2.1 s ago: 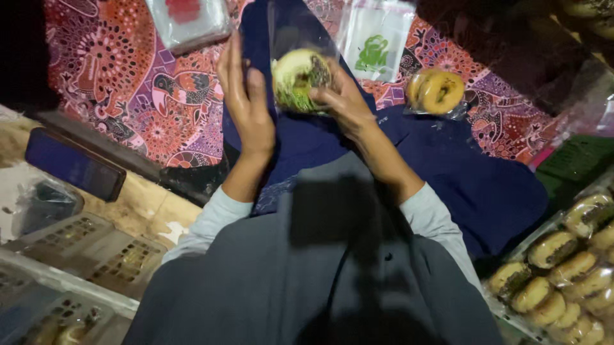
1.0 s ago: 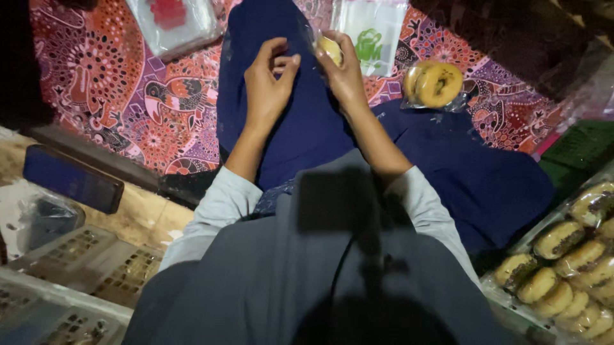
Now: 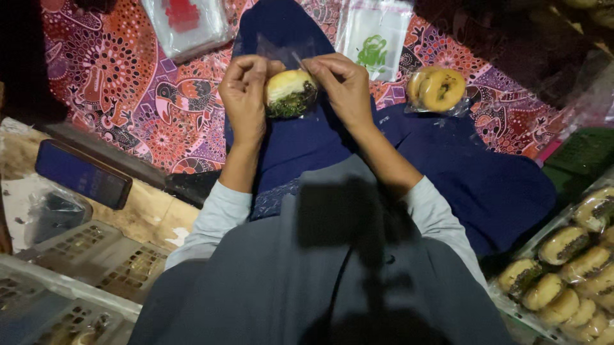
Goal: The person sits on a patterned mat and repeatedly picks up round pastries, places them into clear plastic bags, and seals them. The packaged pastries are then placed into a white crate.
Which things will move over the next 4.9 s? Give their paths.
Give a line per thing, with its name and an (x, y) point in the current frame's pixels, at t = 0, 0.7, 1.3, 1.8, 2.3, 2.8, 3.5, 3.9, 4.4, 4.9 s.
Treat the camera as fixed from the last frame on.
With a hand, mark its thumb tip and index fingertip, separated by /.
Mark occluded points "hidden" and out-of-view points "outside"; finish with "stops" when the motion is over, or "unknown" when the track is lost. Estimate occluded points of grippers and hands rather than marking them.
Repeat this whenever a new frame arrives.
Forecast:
bagged sprinkle donut: (291, 93) (305, 76) (452, 78) (434, 70) outside hidden hidden hidden hidden hidden
clear bag with green logo: hidden hidden hidden hidden hidden hidden hidden (398, 23) (424, 5) outside
left hand: (256, 59)/(261, 62) (279, 84)/(278, 93) (447, 67)/(439, 56) (427, 66)/(424, 56) outside/(611, 142) (430, 24)/outside outside outside (450, 6)/outside (471, 50)/(485, 30)
right hand: (316, 62)/(310, 59) (362, 77)/(372, 65) (472, 65)/(477, 60) (464, 56)/(471, 41) outside unknown

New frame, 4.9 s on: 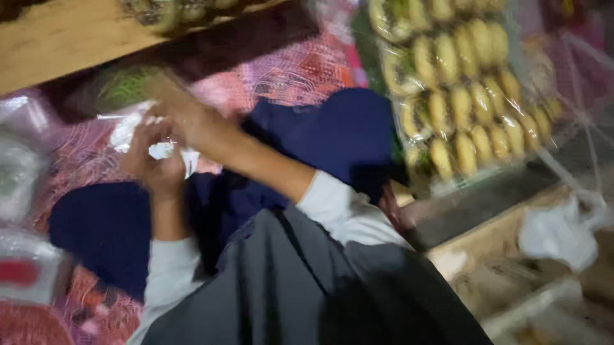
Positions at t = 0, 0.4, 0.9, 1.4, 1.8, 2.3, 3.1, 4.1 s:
chocolate sprinkle and cream donut: (155, 11) (155, 11) (199, 5) (139, 46) (123, 88) (120, 235) (95, 223) (163, 169)
clear bag with green logo: (129, 91) (142, 79) (136, 64) (144, 43) (145, 83) (144, 207) (127, 200) (180, 162)
left hand: (169, 132)/(157, 121) (114, 79)/(98, 64) (86, 73)/(110, 45) (151, 74)/(135, 58) (184, 130)/(165, 116) (93, 229)/(91, 219) (93, 231)/(80, 221) (132, 181)/(129, 180)
right hand: (161, 129)/(138, 93) (177, 81)/(170, 69) (204, 40)/outside (145, 73)/(146, 11) (146, 113)/(133, 57) (120, 228)/(114, 225) (156, 199)/(133, 178) (160, 192)/(159, 186)

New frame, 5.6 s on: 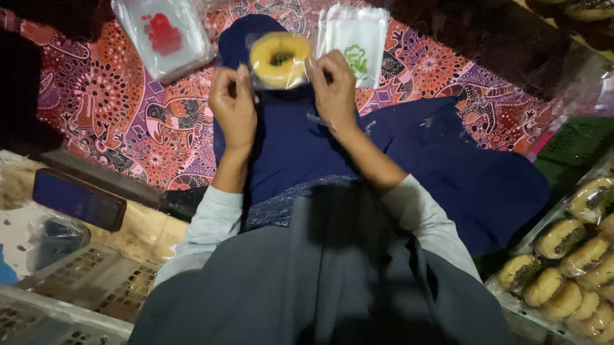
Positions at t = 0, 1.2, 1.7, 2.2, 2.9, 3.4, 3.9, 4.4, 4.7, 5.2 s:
chocolate sprinkle and cream donut: (280, 60) hidden (405, 80) stops
clear bag with green logo: (280, 60) hidden hidden (405, 82) stops
chocolate sprinkle and cream donut: outside outside outside outside (454, 3) (458, 33) (465, 34) outside (406, 16) (279, 115)
clear bag with green logo: hidden (377, 33) outside outside outside outside outside outside (408, 10) (283, 102)
left hand: (245, 66)/(246, 85) outside outside outside outside outside outside (452, 79)/(419, 14) (408, 100)/(418, 74) (258, 76)/(266, 71)
right hand: (314, 62)/(322, 75) (408, 16)/outside (436, 40)/(453, 4) (555, 3)/outside (414, 43)/outside (430, 63)/(504, 13) (433, 71)/(513, 21) (430, 17)/outside (396, 43)/outside (283, 105)/(286, 103)

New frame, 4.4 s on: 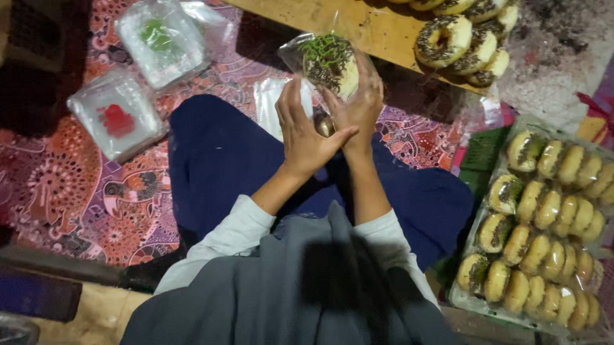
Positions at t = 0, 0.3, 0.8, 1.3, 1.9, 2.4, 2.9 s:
chocolate sprinkle and cream donut: (330, 65) (302, 88) (220, 174) (224, 172) (220, 160) (229, 173) (217, 138)
clear bag with green logo: (321, 59) (302, 84) (227, 162) (228, 164) (224, 154) (230, 166) (219, 139)
left hand: (343, 124)/(301, 86) (321, 145)/(320, 125) (196, 146)/(203, 142) (201, 154)/(203, 148) (201, 153)/(203, 146) (154, 146)/(178, 137) (193, 153)/(195, 166)
right hand: (317, 87)/(356, 47) (301, 106)/(318, 68) (219, 165)/(222, 162) (219, 132)/(203, 115) (222, 137)/(207, 118) (232, 157)/(223, 146) (244, 131)/(256, 140)

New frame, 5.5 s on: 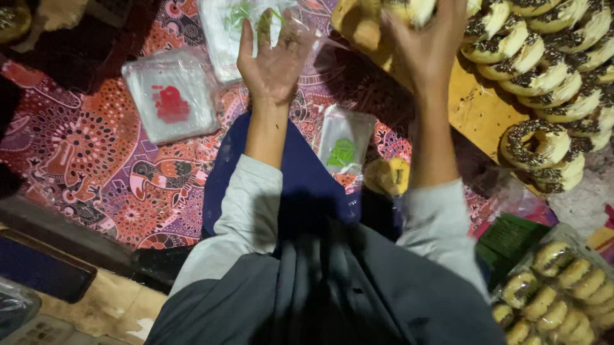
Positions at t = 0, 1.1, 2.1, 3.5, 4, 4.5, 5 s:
chocolate sprinkle and cream donut: (378, 177) (378, 177) (378, 177) (378, 177) (389, 177) (401, 177) (419, 187)
chocolate sprinkle and cream donut: (398, 176) (398, 176) (398, 176) (398, 176) (414, 190) (518, 275) outside
clear bag with green logo: (398, 176) (398, 176) (398, 176) (398, 176) (414, 190) (517, 274) outside
chocolate sprinkle and cream donut: (401, 10) (345, 146) (302, 196) (319, 189) (419, 182) (525, 265) outside
clear bag with green logo: (273, 29) (344, 148) (303, 190) (319, 190) (419, 182) (523, 265) outside
left hand: (248, 28)/(267, 16) (354, 197)/(354, 171) (284, 182)/(288, 176) (303, 199)/(299, 207) (410, 168)/(401, 160) (402, 173)/(394, 154) (379, 154)/(379, 138)
right hand: (379, 36)/outside (342, 165)/(361, 127) (323, 164)/(325, 144) (347, 184)/(348, 179) (427, 184)/(427, 179) (539, 295)/(538, 276) outside

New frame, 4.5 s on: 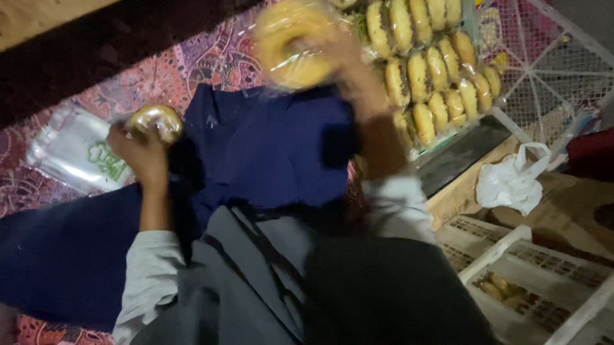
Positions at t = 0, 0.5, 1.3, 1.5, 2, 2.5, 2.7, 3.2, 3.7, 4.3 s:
chocolate sprinkle and cream donut: (155, 126) (171, 113) stops
clear bag with green logo: (155, 126) (172, 113) stops
chocolate sprinkle and cream donut: (299, 56) (506, 21) hidden hidden hidden hidden hidden hidden hidden hidden
clear bag with green logo: (299, 56) (506, 21) hidden hidden hidden hidden hidden hidden hidden hidden
chocolate sprinkle and cream donut: (293, 40) (521, 13) hidden hidden hidden hidden hidden hidden hidden hidden
clear bag with green logo: (293, 42) (521, 13) hidden hidden hidden hidden hidden hidden hidden hidden
clear bag with green logo: hidden hidden (102, 128) (68, 139) (59, 79) outside outside outside outside (47, 264)
chocolate sprinkle and cream donut: hidden hidden hidden hidden hidden hidden hidden outside outside (60, 272)
left hand: (151, 121)/(123, 123) (133, 131)/(113, 123) (90, 135)/(89, 130) (89, 140)/(28, 127) (96, 142)/(75, 130) outside outside outside outside (23, 274)/(28, 272)
right hand: (324, 46)/(319, 28) (506, 26)/(531, 7) (119, 104)/(109, 51) (87, 127)/(73, 115) (91, 141)/(54, 96) (20, 71)/(9, 41) outside outside outside (35, 265)/(34, 258)

